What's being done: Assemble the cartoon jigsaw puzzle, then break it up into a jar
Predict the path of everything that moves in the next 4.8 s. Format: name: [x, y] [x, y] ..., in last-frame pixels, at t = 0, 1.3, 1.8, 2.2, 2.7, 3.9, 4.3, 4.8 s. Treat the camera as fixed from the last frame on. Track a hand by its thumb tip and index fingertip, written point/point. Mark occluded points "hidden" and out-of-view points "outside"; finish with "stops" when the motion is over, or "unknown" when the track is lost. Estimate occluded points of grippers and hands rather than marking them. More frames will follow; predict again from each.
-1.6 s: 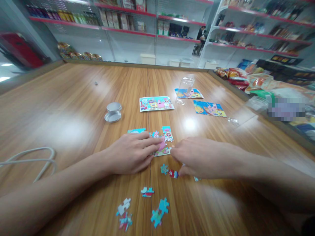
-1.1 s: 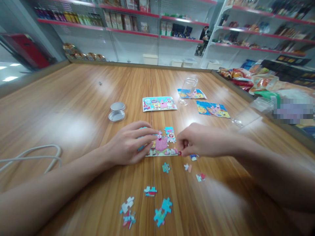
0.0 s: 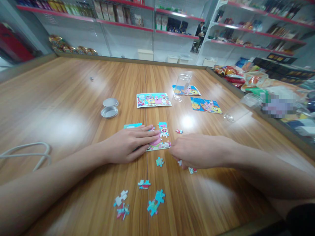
mostly white puzzle piece: [121, 197] [121, 197] [148, 156] [162, 134] [164, 137] stops
pink and white puzzle piece: [180, 163] hidden [162, 168] stops
right hand: [184, 164]/[183, 162] [156, 167]/[156, 174] [121, 205]/[121, 208] [164, 134]/[167, 139] [164, 136]/[167, 140] [171, 127]/[172, 131] [165, 141]/[168, 143] [169, 142]/[168, 142]

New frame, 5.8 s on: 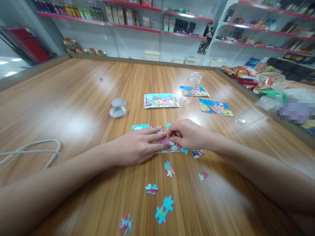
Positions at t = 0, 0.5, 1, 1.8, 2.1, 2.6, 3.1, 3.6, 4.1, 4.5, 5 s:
pink and white puzzle piece: [170, 172] [170, 172] [170, 172] [170, 172] [170, 172] [172, 173] [172, 143] [172, 144] hidden hidden hidden
left hand: [155, 151]/[170, 146] [157, 153]/[168, 145] [152, 148]/[167, 143] [152, 149]/[167, 144] [150, 149]/[168, 144] [151, 150]/[169, 144] [154, 154]/[174, 149] [154, 154]/[175, 148] [131, 115]/[140, 114] [133, 120]/[141, 119] [139, 123]/[147, 122]
right hand: [173, 138]/[170, 140] [162, 163]/[164, 165] [135, 235]/[139, 212] [192, 138]/[190, 139] [196, 165]/[193, 165] [173, 171]/[173, 173] [176, 142]/[175, 144] [174, 144]/[176, 145] [202, 131]/[201, 134] [204, 134]/[202, 138] [198, 133]/[196, 134]

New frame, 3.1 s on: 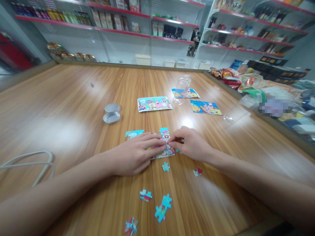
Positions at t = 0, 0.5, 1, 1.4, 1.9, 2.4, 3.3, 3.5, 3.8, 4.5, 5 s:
teal puzzle piece with a pink tip: [160, 212] [160, 212] [160, 212] [160, 212] [160, 212] [160, 212] [158, 189] [159, 133] [159, 134] [158, 134] [161, 134]
left hand: [151, 156]/[170, 149] [151, 157]/[171, 149] [126, 120]/[135, 118] [128, 124]/[136, 123] [134, 127]/[142, 126] [133, 128]/[142, 126] [147, 147]/[158, 141] [147, 149]/[159, 144] [147, 150]/[159, 143] [148, 149]/[159, 144] [146, 150]/[161, 141]
right hand: [171, 143]/[170, 145] [170, 145]/[172, 146] [194, 131]/[193, 134] [197, 133]/[194, 137] [192, 132]/[190, 133] [169, 200]/[163, 190] [161, 185]/[159, 192] [162, 135]/[160, 136] [163, 134]/[159, 133] [162, 135]/[164, 136] [191, 128]/[184, 128]

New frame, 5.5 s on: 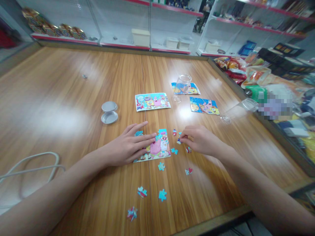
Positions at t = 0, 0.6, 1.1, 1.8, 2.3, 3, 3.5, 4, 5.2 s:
teal and green puzzle piece: [161, 167] [161, 167] [167, 168] [160, 130] [149, 132] [151, 133] [151, 138] stops
teal puzzle piece with a red stripe: [142, 191] [142, 191] [142, 191] [142, 191] [142, 191] [142, 191] [142, 194] [137, 156] [141, 173]
left hand: [145, 150]/[157, 140] [144, 148]/[152, 127] [143, 147]/[155, 138] [144, 149]/[157, 143] [144, 149]/[155, 144] [144, 149]/[154, 144] [145, 150]/[152, 137] [128, 126]/[137, 123] [132, 208]/[127, 203]
right hand: [182, 139]/[182, 141] [165, 171]/[167, 166] [176, 165]/[167, 165] [159, 129]/[161, 130] [150, 130]/[149, 131] [150, 127]/[151, 126] [146, 194]/[143, 191] [140, 156]/[136, 157] [195, 137]/[192, 137]

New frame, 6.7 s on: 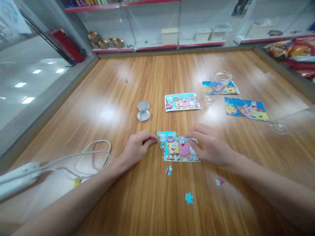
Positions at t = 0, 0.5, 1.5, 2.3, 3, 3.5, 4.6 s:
red and blue patterned puzzle piece: [157, 140] [157, 139] [159, 147] [157, 145] [155, 145] [157, 143] [159, 144]
left hand: [154, 140]/[157, 142] [156, 142]/[156, 136] [157, 151]/[160, 145] [155, 147]/[159, 144] [155, 149]/[155, 146] [155, 142]/[159, 142] [157, 148]/[162, 145]
right hand: [190, 140]/[186, 140] [174, 140]/[171, 137] [172, 144]/[168, 139] stops

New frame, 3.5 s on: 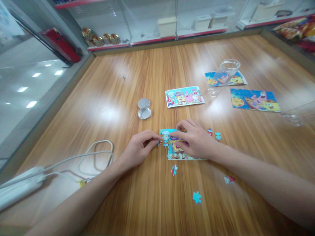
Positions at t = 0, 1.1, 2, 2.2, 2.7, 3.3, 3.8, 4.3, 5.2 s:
teal puzzle piece with a red stripe: [174, 170] [174, 170] [174, 170] [174, 170] [174, 170] [174, 170] [174, 170] [174, 170] [159, 135]
red and blue patterned puzzle piece: [160, 142] [162, 143] [163, 143] [163, 143] [163, 143] [161, 142] [162, 143] [159, 163] [159, 163]
left hand: [158, 141]/[162, 141] [161, 147]/[166, 144] [158, 148]/[165, 145] [159, 148]/[165, 145] [159, 147]/[164, 144] [160, 146]/[163, 140] [160, 148]/[165, 142] [163, 169]/[166, 167] [157, 142]/[159, 141]
right hand: [177, 142]/[171, 136] [176, 141]/[172, 136] [177, 141]/[172, 136] [177, 141]/[172, 136] [176, 142]/[172, 136] [176, 145]/[165, 139] [176, 146]/[166, 140] [176, 145]/[166, 140] [177, 142]/[171, 139]

